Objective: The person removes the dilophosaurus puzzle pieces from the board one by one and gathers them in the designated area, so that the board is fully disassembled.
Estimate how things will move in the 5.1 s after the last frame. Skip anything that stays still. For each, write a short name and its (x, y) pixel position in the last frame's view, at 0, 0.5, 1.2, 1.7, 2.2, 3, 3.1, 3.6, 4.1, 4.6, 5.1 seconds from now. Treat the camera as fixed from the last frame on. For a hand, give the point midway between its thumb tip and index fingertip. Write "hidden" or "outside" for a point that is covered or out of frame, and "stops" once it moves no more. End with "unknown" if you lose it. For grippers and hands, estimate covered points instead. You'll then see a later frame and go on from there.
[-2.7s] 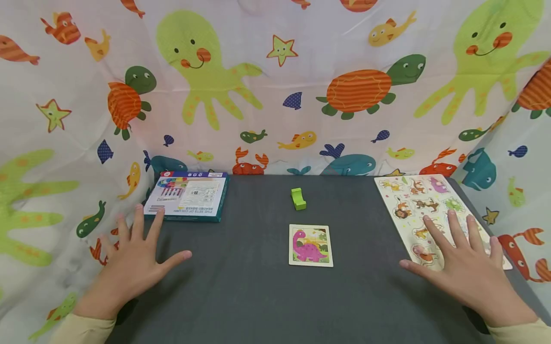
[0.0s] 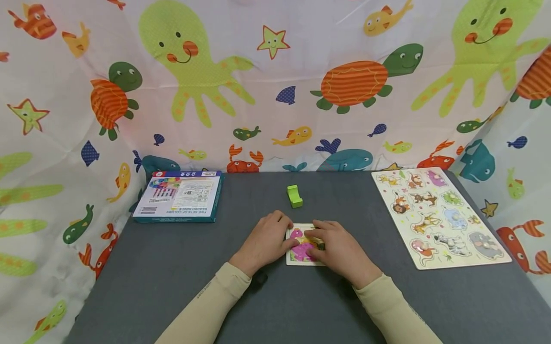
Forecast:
puzzle piece with pink dinosaur head: (296, 233) (296, 232) (296, 231) (284, 227) (241, 227) stops
left hand: (296, 234) (296, 232) (295, 225) (283, 220) (241, 220) (237, 221) (238, 220) (288, 225) (304, 234) stops

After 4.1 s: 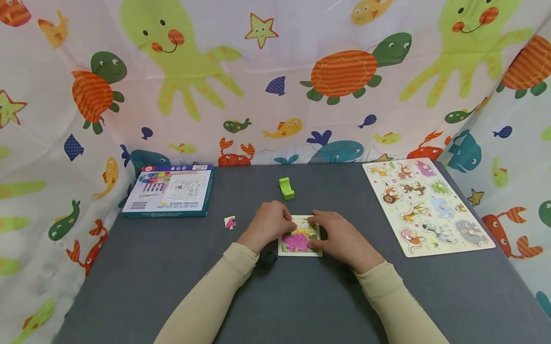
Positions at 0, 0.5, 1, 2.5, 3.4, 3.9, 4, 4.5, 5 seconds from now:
cream puzzle piece: (300, 224) (300, 224) (300, 224) (298, 222) (297, 220) (276, 215) (264, 216) (251, 217) (251, 218)
left hand: (295, 226) (296, 228) (296, 226) (297, 217) (297, 217) (274, 211) (263, 212) (248, 214) (252, 214)

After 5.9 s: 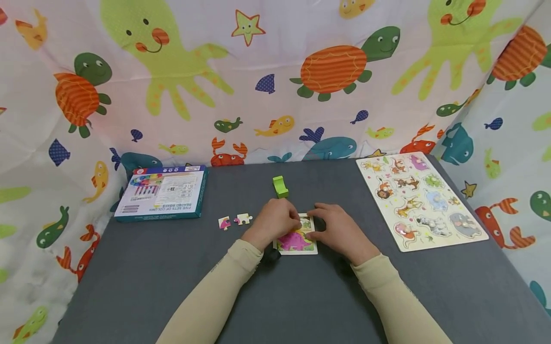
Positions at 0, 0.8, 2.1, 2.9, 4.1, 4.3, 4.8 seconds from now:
cream and green corner puzzle piece: (306, 223) (305, 223) (263, 214) (263, 217) hidden hidden hidden
left hand: (302, 223) (303, 224) (262, 216) (265, 214) (282, 232) stops
right hand: (310, 223) (309, 223) (309, 223) (309, 223) (297, 225) (297, 225) unknown

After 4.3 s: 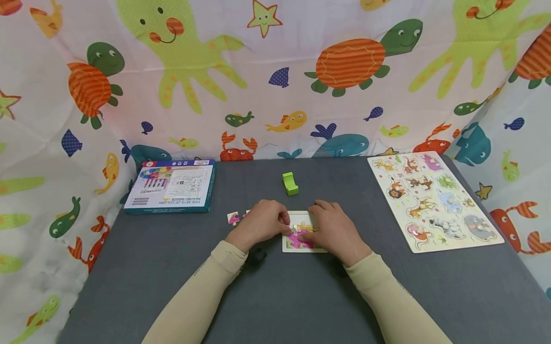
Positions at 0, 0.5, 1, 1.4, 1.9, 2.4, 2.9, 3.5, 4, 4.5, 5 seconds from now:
pink and green puzzle piece: (293, 230) (292, 230) (292, 229) (291, 227) (252, 230) (231, 236) stops
left hand: (292, 229) (293, 227) (294, 224) (291, 220) (252, 223) (231, 229) (241, 226) (306, 225) (307, 227) (306, 224) (307, 221)

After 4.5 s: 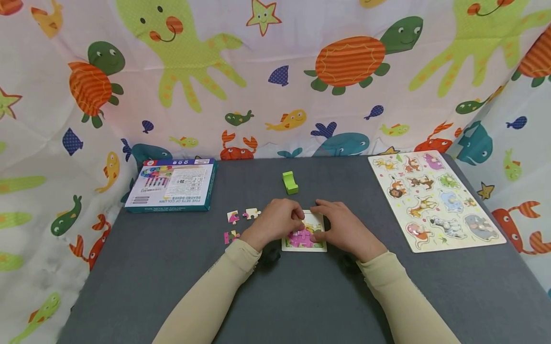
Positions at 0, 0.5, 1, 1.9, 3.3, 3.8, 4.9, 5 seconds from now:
pink and yellow puzzle piece: (304, 231) (304, 230) (302, 229) (251, 230) hidden (248, 233) stops
left hand: (306, 223) (307, 220) (305, 218) (255, 219) (288, 221) (315, 227) stops

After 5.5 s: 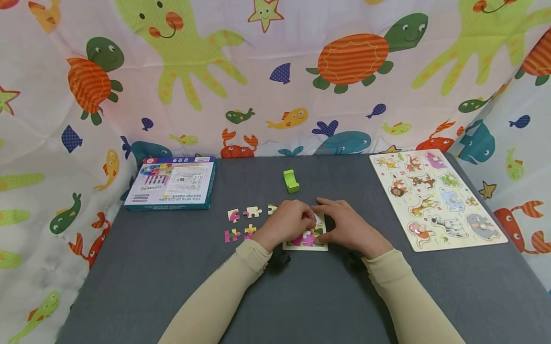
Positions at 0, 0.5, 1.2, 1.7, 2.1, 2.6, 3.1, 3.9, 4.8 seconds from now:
green and yellow puzzle piece: (316, 228) (315, 228) (313, 227) (276, 227) (269, 230) (268, 230) hidden hidden hidden
left hand: (317, 222) (317, 222) (314, 220) (278, 221) (270, 226) (269, 226) (291, 228) (297, 236) (297, 231)

